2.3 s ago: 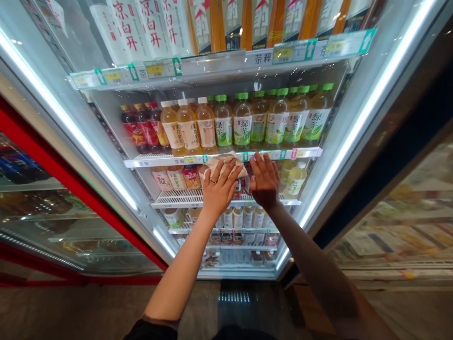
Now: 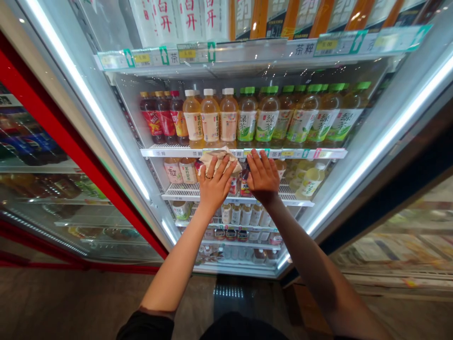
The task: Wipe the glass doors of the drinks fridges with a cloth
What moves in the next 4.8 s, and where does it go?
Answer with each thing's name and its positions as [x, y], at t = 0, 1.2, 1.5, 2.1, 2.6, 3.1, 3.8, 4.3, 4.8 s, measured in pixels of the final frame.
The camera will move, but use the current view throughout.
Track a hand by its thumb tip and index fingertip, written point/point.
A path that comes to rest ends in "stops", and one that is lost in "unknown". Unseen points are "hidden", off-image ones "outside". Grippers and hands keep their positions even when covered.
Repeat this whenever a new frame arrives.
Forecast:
beige cloth: [220, 161] [214, 168] [202, 161] [198, 159] [190, 158] [183, 160] [180, 163] [173, 166] [160, 168]
left hand: [228, 177]/[234, 161] [221, 182]/[229, 168] [212, 176]/[216, 161] [207, 175]/[210, 159] [201, 173]/[203, 156] [192, 176]/[195, 160] [188, 178]/[193, 163] [180, 179]/[184, 164] [169, 179]/[172, 165]
right hand: [250, 173]/[244, 155] [241, 175]/[232, 158] [226, 169]/[217, 151] [227, 170]/[215, 152] [228, 170]/[217, 152] [214, 173]/[199, 157] [213, 173]/[199, 158] [199, 175]/[187, 157] [186, 172]/[173, 154]

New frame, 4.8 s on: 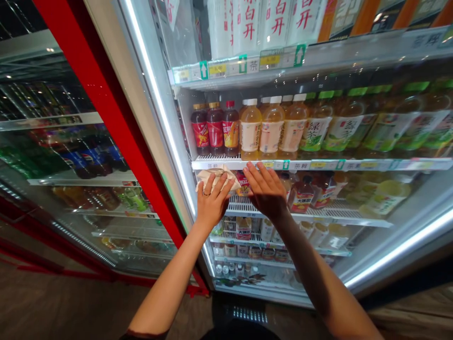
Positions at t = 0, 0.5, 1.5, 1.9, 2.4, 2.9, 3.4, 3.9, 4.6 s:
beige cloth: [217, 180] [208, 178] [194, 177] [174, 163] [177, 170] [190, 180] [177, 189] [174, 186] [173, 183]
left hand: [225, 192]/[232, 178] [217, 190]/[222, 175] [204, 191]/[207, 177] [189, 177]/[187, 159] [181, 185]/[159, 170] [178, 194]/[176, 175] [166, 191]/[161, 173] [159, 196]/[155, 173] [171, 189]/[172, 170]
right hand: [249, 186]/[240, 166] [245, 199]/[232, 185] [232, 202]/[221, 191] [233, 201]/[220, 191] [200, 194]/[183, 187] [196, 192]/[186, 180] [185, 198]/[164, 191] [183, 199]/[162, 189] [185, 195]/[163, 185]

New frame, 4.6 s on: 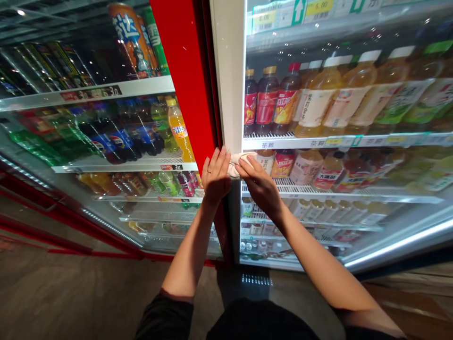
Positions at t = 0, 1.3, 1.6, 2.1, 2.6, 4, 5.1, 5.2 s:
beige cloth: [241, 164] [258, 164] [266, 167] [265, 166] [265, 165] [274, 168] [289, 165] [291, 168]
left hand: [230, 172]/[230, 150] [233, 175]/[238, 156] [233, 176]/[239, 156] [233, 175]/[240, 156] [234, 176]/[240, 156] [257, 179]/[267, 160] [259, 178]/[264, 156] [261, 179]/[266, 157]
right hand: [248, 177]/[240, 166] [267, 178]/[258, 167] [272, 181]/[265, 169] [273, 180]/[265, 168] [273, 179]/[266, 168] [283, 182]/[274, 170] [299, 181]/[292, 167] [299, 183]/[290, 169]

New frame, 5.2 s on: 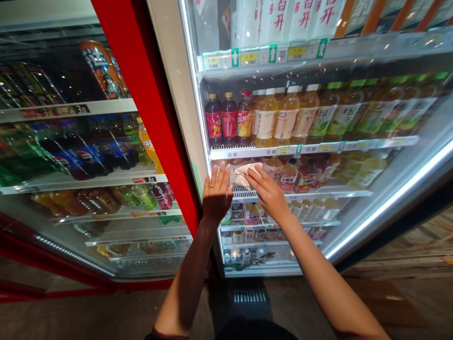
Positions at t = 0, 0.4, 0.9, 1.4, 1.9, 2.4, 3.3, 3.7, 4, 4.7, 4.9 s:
beige cloth: [248, 174] [249, 173] [256, 174] [261, 175] [270, 172] [275, 172] [288, 170] [293, 170] [295, 171] [296, 172] [300, 168]
left hand: [227, 186]/[228, 166] [231, 188]/[232, 168] [236, 185]/[239, 165] [240, 183]/[243, 161] [245, 183]/[249, 161] [252, 184]/[255, 162] [269, 182]/[278, 162] [273, 182]/[279, 161] [271, 180]/[279, 158] [278, 178]/[286, 157] [280, 180]/[288, 158]
right hand: [257, 187]/[245, 174] [259, 184]/[249, 172] [264, 186]/[256, 174] [269, 186]/[260, 175] [275, 183]/[268, 171] [280, 182]/[271, 170] [291, 181]/[283, 170] [297, 181]/[289, 169] [302, 181]/[291, 169] [303, 183]/[294, 171] [307, 181]/[301, 169]

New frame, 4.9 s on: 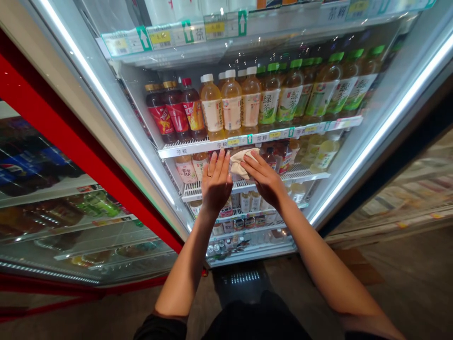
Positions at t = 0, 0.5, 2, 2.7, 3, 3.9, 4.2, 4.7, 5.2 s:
beige cloth: [243, 161] [251, 160] [264, 159] [278, 153] [281, 157] [292, 156] [296, 154] [309, 151] [312, 150]
left hand: [227, 175]/[227, 153] [235, 172]/[236, 151] [243, 173]/[247, 152] [252, 170]/[261, 148] [256, 168]/[265, 146] [274, 165]/[283, 142] [278, 165]/[286, 142] [289, 165]/[295, 141] [298, 165]/[302, 141]
right hand: [253, 174]/[240, 162] [260, 171]/[247, 159] [271, 171]/[266, 159] [286, 165]/[280, 152] [289, 168]/[281, 157] [301, 167]/[290, 156] [305, 165]/[293, 155] [314, 162]/[305, 150] [319, 161]/[309, 150]

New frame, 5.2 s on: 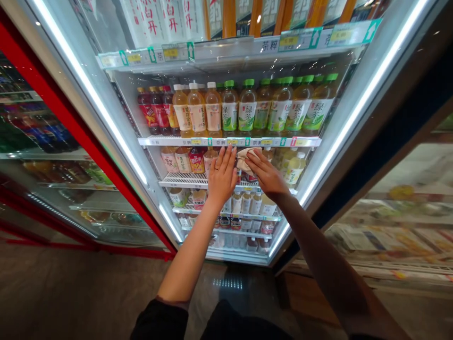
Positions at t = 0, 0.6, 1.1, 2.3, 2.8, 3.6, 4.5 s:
beige cloth: [247, 159] [246, 162] [251, 162] [267, 163] [274, 163] [281, 159] [291, 161]
left hand: [233, 170]/[235, 149] [233, 171]/[236, 150] [237, 169]/[239, 148] [252, 172]/[257, 152] [257, 171]/[262, 151] [263, 170]/[269, 150] [270, 171]/[277, 150]
right hand: [255, 170]/[242, 158] [255, 173]/[242, 160] [258, 172]/[247, 159] [272, 173]/[263, 161] [281, 173]/[271, 161] [287, 171]/[278, 157] [298, 173]/[292, 160]

